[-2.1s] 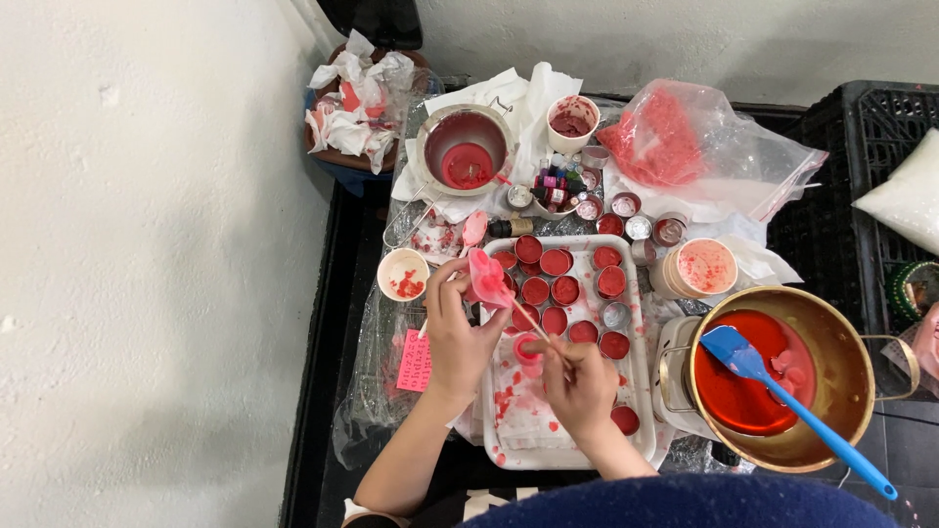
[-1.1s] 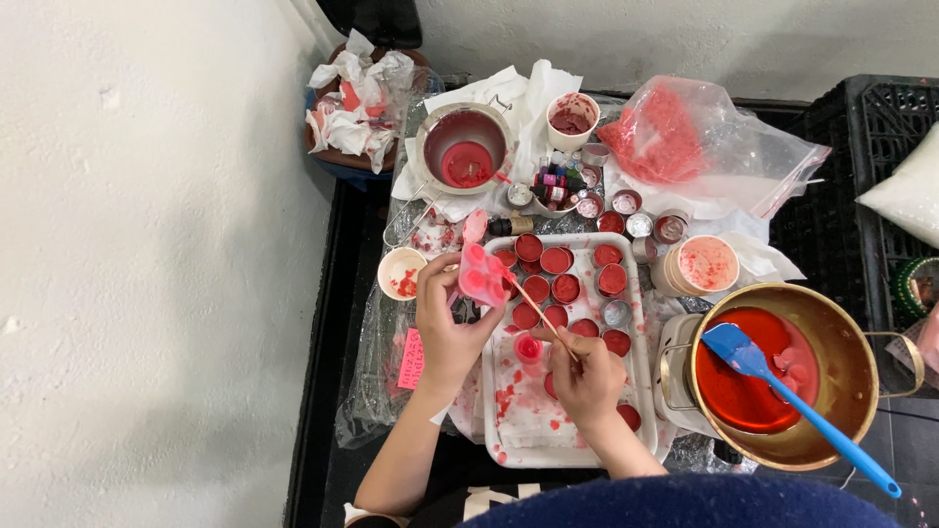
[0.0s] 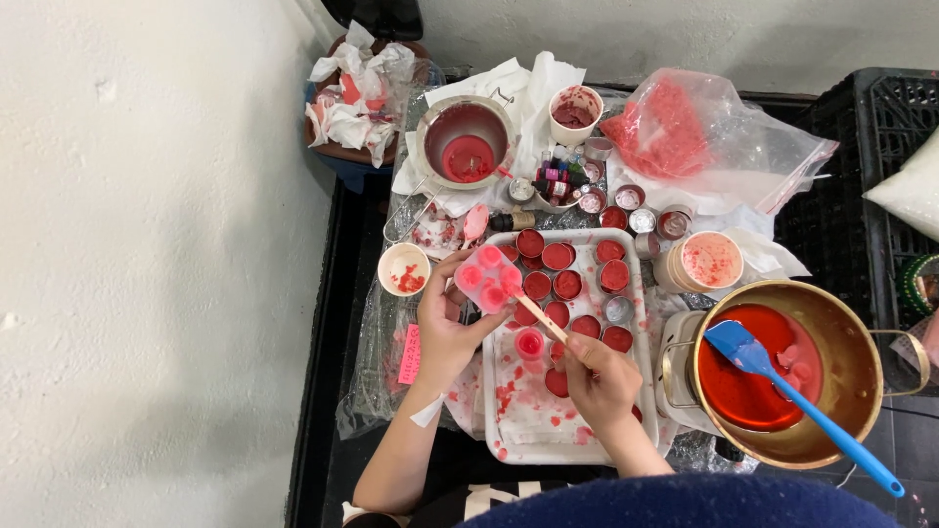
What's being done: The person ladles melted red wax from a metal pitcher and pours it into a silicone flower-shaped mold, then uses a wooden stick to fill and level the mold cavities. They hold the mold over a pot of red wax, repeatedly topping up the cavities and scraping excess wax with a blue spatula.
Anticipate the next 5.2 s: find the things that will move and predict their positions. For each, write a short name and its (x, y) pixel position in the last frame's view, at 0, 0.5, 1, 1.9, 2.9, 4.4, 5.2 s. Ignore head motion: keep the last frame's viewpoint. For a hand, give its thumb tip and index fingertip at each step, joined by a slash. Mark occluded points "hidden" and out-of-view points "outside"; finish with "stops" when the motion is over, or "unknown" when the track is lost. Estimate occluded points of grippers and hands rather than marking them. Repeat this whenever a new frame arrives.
right hand: (570, 346)/(575, 343) (552, 352)/(563, 353) (568, 345)/(571, 348) (571, 348)/(565, 352) (569, 343)/(570, 342) (581, 345)/(576, 351) (594, 337)/(590, 332)

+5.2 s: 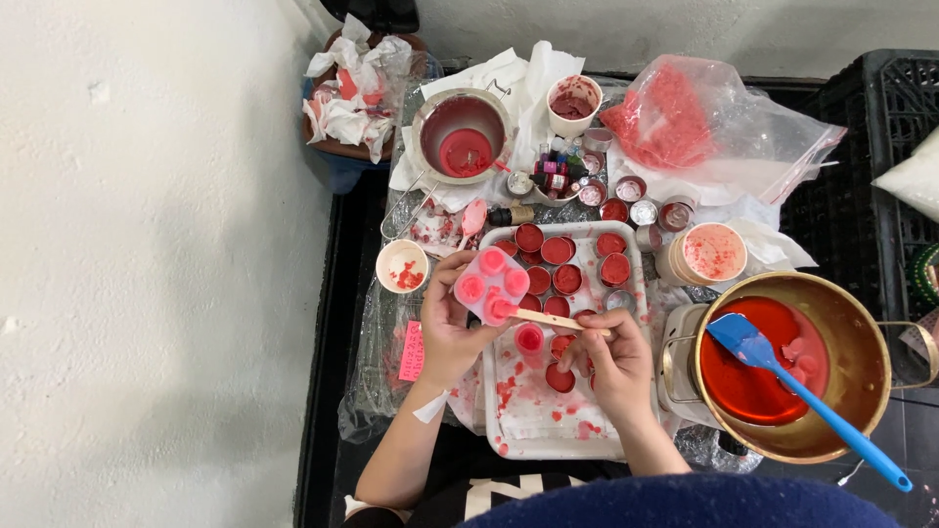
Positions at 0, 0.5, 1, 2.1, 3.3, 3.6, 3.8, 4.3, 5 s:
pink four-cavity silicone mold: (491, 286) (492, 286) (482, 279) (473, 278) (480, 282) (481, 284) (480, 284) (492, 288) (492, 288)
wooden stick: (549, 318) (551, 323) (537, 318) (524, 314) (515, 327) (515, 318) (512, 332) (509, 316) (513, 311)
left hand: (515, 320)/(475, 274) (515, 321)/(477, 274) (516, 304)/(464, 280) (505, 298)/(455, 280) (508, 309)/(465, 279) (510, 314)/(466, 283) (509, 310)/(465, 281) (520, 316)/(477, 290) (519, 312)/(476, 290)
right hand: (592, 330)/(587, 325) (593, 340)/(590, 333) (565, 348)/(572, 355) (558, 354)/(554, 355) (550, 363)/(552, 364) (548, 357)/(550, 355) (551, 370)/(556, 370) (537, 349)/(538, 347) (548, 346)/(550, 349)

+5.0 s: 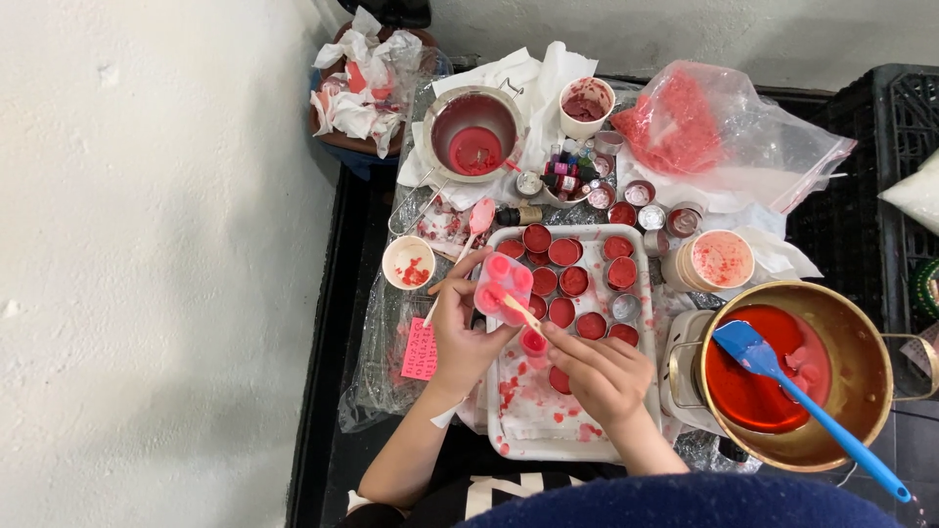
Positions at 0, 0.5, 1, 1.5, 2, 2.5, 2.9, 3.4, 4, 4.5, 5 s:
pink four-cavity silicone mold: (503, 289) (503, 292) (419, 293) (413, 215) (447, 194) (428, 186) (418, 301) (432, 340) (431, 351) stops
wooden stick: (524, 312) (511, 336) (532, 237) (498, 143) (499, 152) (497, 150) (496, 151) (492, 154) (488, 145) (478, 162) (476, 166)
small metal wax pitcher: (474, 133) (474, 133) (474, 133) (474, 133) (474, 133) (474, 133) (474, 133) (474, 133) (474, 142) (464, 151) (461, 156)
left hand: (529, 314)/(487, 290) (529, 319)/(487, 293) (437, 323)/(412, 274) (415, 236)/(404, 197) (459, 212)/(440, 175) (437, 207)/(419, 168) (430, 320)/(386, 256) (452, 342)/(415, 282) (443, 211)/(425, 207) (437, 228)/(414, 233) (433, 235)/(411, 245)
right hand: (558, 349)/(561, 352) (543, 368)/(547, 363) (563, 268)/(565, 252) (508, 133)/(505, 135) (514, 139)/(510, 142) (513, 141)/(510, 142) (512, 143)/(510, 142) (509, 147)/(504, 143) (511, 146)/(506, 142) (516, 182)/(499, 165) (517, 194)/(498, 176)

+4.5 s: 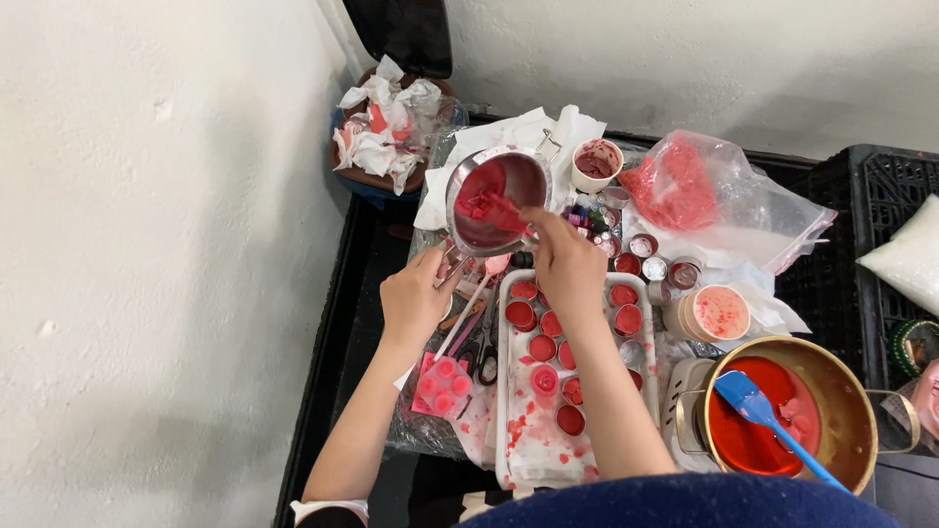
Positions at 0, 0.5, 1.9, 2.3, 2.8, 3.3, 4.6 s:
pink four-cavity silicone mold: (443, 386) (443, 386) (443, 386) (443, 386) (442, 386) (444, 384) (744, 438)
wooden stick: (509, 211) (509, 216) (535, 217) (531, 215) (525, 240) (500, 361) (835, 478)
small metal wax pitcher: (497, 201) (497, 207) (476, 175) stops
left hand: (462, 268)/(441, 272) (460, 276)/(439, 285) (463, 232)/(438, 236) (457, 249)/(435, 238) (465, 430)/(423, 356) (463, 406)/(428, 366) (757, 499)/(782, 420)
right hand: (544, 232)/(529, 216) (546, 245)/(529, 227) (566, 240)/(556, 227) (563, 238)/(555, 223) (558, 262)/(552, 251) (525, 374)/(530, 372) outside/(874, 521)

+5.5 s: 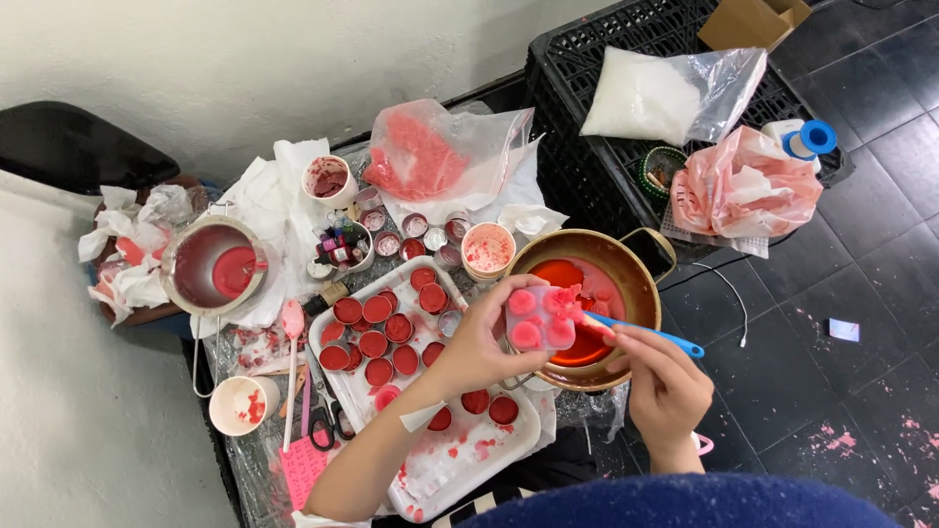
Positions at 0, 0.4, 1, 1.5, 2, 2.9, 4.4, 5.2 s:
left hand: (547, 358)/(545, 286) (552, 358)/(547, 286) (550, 358)/(551, 286) (550, 362)/(550, 288) (551, 359)/(550, 286) (548, 357)/(545, 282) (546, 339)/(539, 271) (549, 357)/(550, 282)
right hand: (632, 343)/(622, 335) (624, 335)/(613, 324) (629, 329)/(623, 319) (628, 334)/(622, 327) (622, 332)/(613, 326) (622, 347)/(612, 342) (626, 347)/(617, 344) (622, 327)/(613, 317)

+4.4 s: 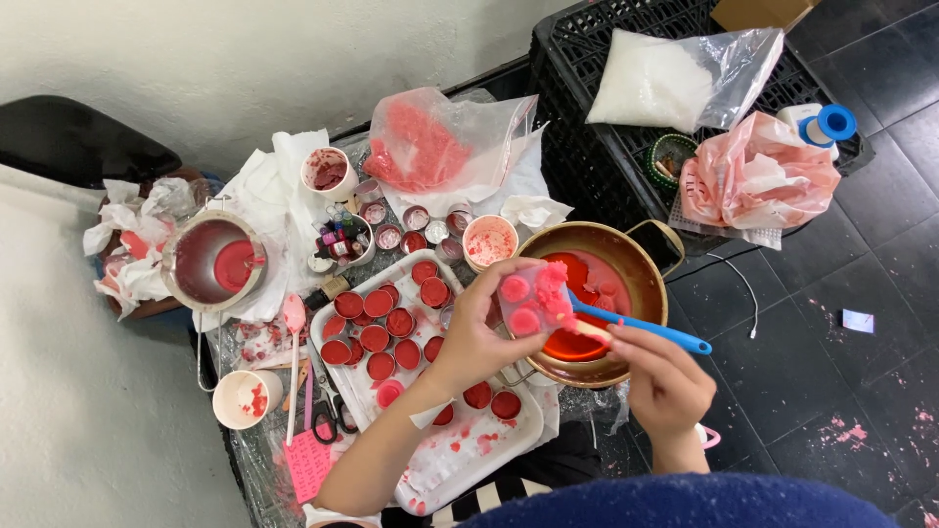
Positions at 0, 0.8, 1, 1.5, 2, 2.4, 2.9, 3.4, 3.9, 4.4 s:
pink four-cavity silicone mold: (534, 299) (544, 313) (545, 309) (546, 312) (542, 313) (544, 315) (543, 312) (541, 304) (540, 301) (536, 298)
wooden stick: (590, 330) (593, 299) (583, 303) (584, 302) (590, 316) (580, 323) (585, 327) (600, 320) (590, 321) (601, 316)
left hand: (545, 335)/(538, 265) (548, 353)/(550, 277) (550, 349)/(547, 274) (551, 352)/(547, 276) (546, 355)/(553, 275) (544, 358)/(555, 282) (550, 354)/(553, 278) (546, 345)/(546, 269) (550, 341)/(544, 267) (542, 338)/(538, 264)
right hand: (629, 343)/(619, 339) (624, 322)/(615, 311) (616, 326)/(606, 318) (618, 324)/(607, 316) (633, 327)/(621, 321) (627, 331)/(613, 326) (628, 336)/(611, 336) (637, 332)/(630, 328) (623, 335)/(613, 332) (638, 329)/(630, 325)

